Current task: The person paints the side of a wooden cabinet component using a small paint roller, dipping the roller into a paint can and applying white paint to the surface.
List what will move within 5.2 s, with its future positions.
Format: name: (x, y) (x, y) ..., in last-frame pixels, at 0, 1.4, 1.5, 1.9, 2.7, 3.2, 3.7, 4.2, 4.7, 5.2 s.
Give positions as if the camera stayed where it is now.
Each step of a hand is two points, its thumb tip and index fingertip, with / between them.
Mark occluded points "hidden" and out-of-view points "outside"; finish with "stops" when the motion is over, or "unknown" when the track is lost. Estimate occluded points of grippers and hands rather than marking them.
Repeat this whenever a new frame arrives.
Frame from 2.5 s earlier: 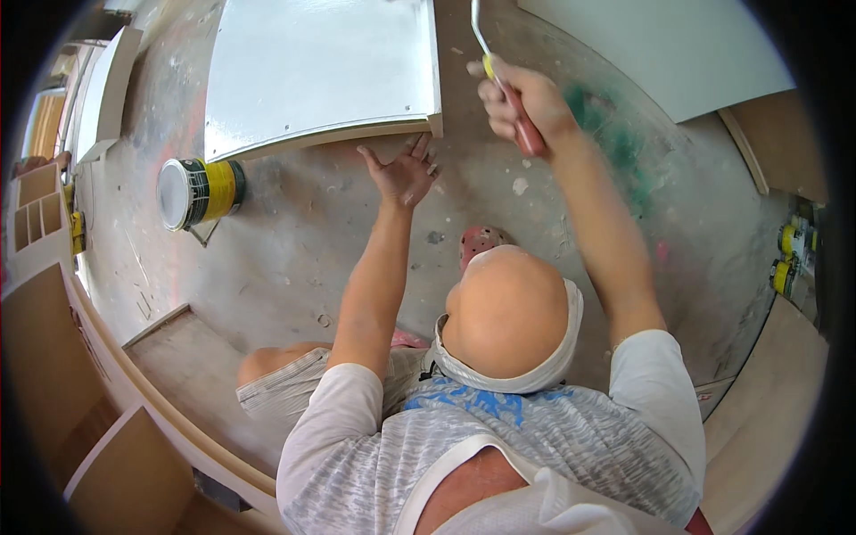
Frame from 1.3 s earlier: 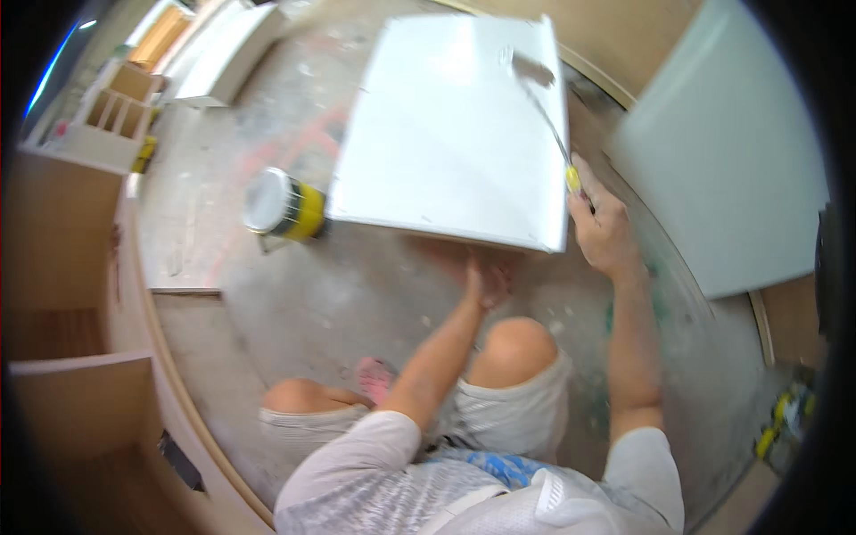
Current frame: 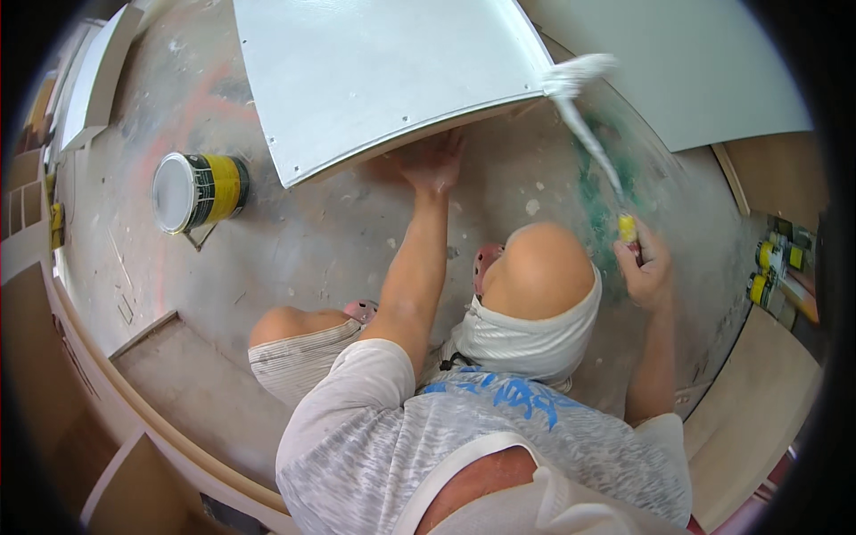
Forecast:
small paint roller with red handle: (609, 174) (582, 87) (556, 89) (545, 118) (574, 139) (521, 102) (279, 152) (218, 190) stops
white-painted wooden cabinet component: (388, 60) (478, 68) (444, 62) (368, 78) (340, 57) (349, 49) (235, 124) (235, 124) (409, 50) (410, 3)
left hand: (379, 150)/(428, 120) (362, 180)/(398, 119) (347, 182)/(385, 119) (343, 194)/(382, 148) (307, 118)/(355, 100) (282, 124)/(347, 93) (226, 212)/(268, 228) (139, 255)/(227, 228) (366, 233)/(350, 227) (395, 164)/(395, 173)
right hand: (617, 236)/(620, 210) (528, 100)/(542, 97) (511, 112)/(525, 101) (499, 129)/(527, 109) (539, 156)/(564, 141) (505, 104)/(505, 102) (339, 172)/(314, 152) (323, 210)/(300, 176) (487, 79)/(462, 74) (481, 17)/(452, 15)

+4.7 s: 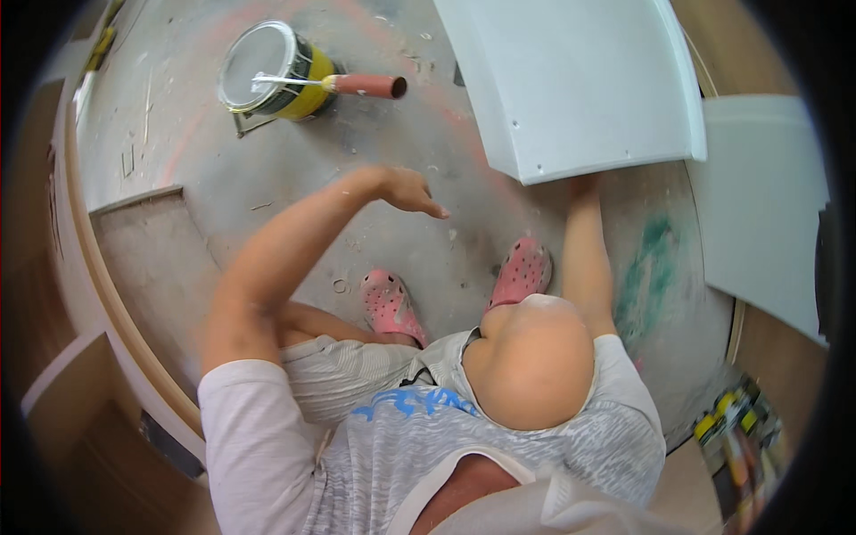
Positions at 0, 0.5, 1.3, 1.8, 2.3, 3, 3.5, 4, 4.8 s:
small paint roller with red handle: (314, 83) (314, 83) (314, 83) (289, 50) (270, 49) (299, 49) (529, 180) (654, 190) (626, 147)
white-painted wooden cabinet component: (575, 74) (595, 32) (637, 46) stops
left hand: (446, 217)/(423, 197) (501, 164)/(487, 168) (366, 211)/(351, 199) (198, 101)/(237, 94) (228, 87)/(254, 81) (209, 112)/(249, 97) (265, 174)/(258, 182) (348, 206)/(338, 185) (355, 195)/(352, 196)
right hand: (617, 141)/(595, 119) (648, 90)/(621, 68) (469, 91)/(459, 45) (300, 35)/(327, 30) (289, 32)/(313, 34) (321, 54)/(323, 26) (552, 238)/(548, 221) (646, 207)/(631, 209) (615, 156)/(591, 166)

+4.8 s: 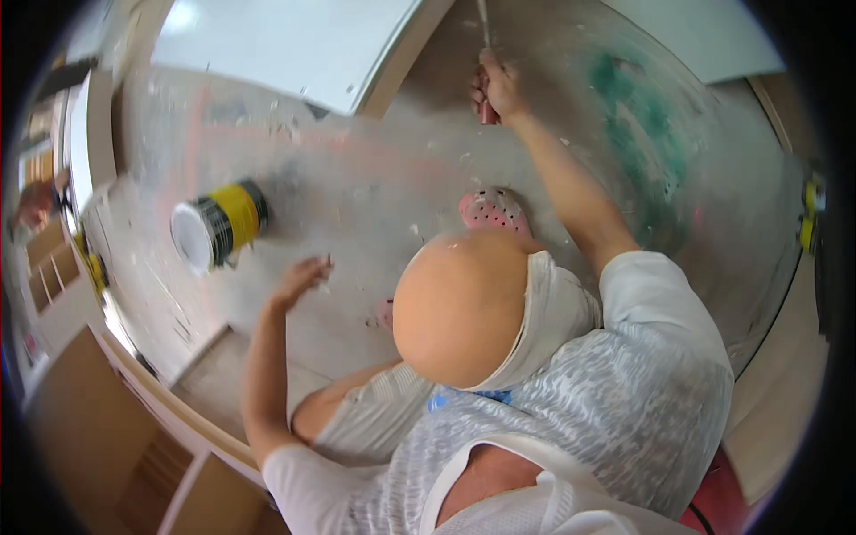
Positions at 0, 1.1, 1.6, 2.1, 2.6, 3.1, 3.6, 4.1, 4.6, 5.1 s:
small paint roller with red handle: (486, 33) (568, 27) outside outside (555, 15) (547, 24) (537, 7) (537, 3) (554, 13) (554, 16)
left hand: (320, 257)/(326, 255) (319, 126)/(371, 105) (309, 127)/(358, 109) (308, 131)/(357, 112) (304, 131)/(353, 111) (302, 132)/(352, 114) stops
right hand: (483, 50)/(475, 79) (588, 69)/(593, 58) outside (656, 27)/(656, 15) (595, 52)/(585, 31) (581, 56)/(575, 35) (538, 34)/(529, 30) (542, 37)/(532, 31) (550, 43)/(544, 29) (586, 50)/(575, 31)

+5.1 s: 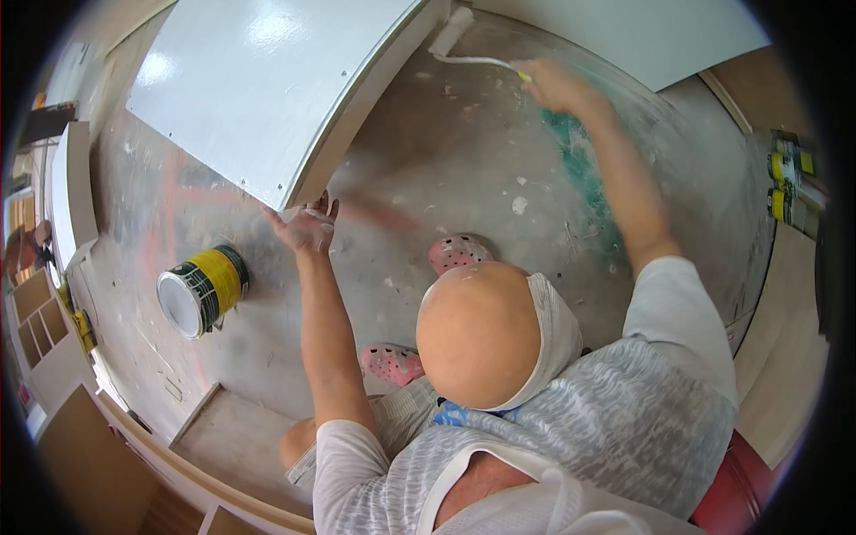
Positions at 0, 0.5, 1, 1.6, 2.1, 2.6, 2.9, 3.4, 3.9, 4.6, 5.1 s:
small paint roller with red handle: (491, 62) (470, 63) (463, 64) (479, 118) (446, 52) (430, 112) (438, 104) (427, 140) (436, 183) (444, 131) (469, 142)
left hand: (267, 206)/(311, 181) (277, 196)/(324, 169) (282, 193)/(320, 168) (273, 204)/(321, 173) (281, 194)/(341, 168) (287, 185)/(346, 161) (298, 170)/(355, 152) (294, 171)/(350, 155) (297, 166)/(358, 151) (295, 170)/(354, 158) (297, 174)/(356, 157)
right hand: (526, 88)/(514, 70) (479, 87)/(472, 79) (458, 91)/(458, 78) (498, 158)/(498, 139) (460, 101)/(460, 65) (458, 161)/(451, 124) (461, 157)/(454, 118) (457, 190)/(447, 153) (482, 223)/(466, 191) (500, 153)/(480, 132) (514, 175)/(500, 151)

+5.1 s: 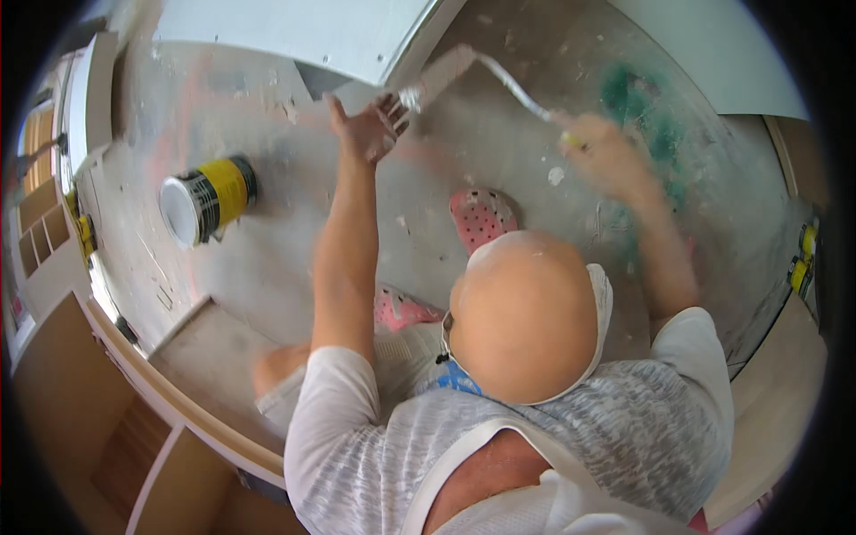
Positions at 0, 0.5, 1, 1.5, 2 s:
small paint roller with red handle: (522, 96) (498, 43) (496, 45) (466, 138) (599, 41)
left hand: (329, 95)/(396, 89) (327, 99)/(391, 93) (320, 107)/(387, 95) (325, 108)/(393, 88) (316, 103)/(362, 90)
right hand: (562, 143)/(552, 115) (504, 74)/(506, 69) (501, 80)/(508, 59) (495, 180)/(489, 148) (647, 133)/(643, 92)

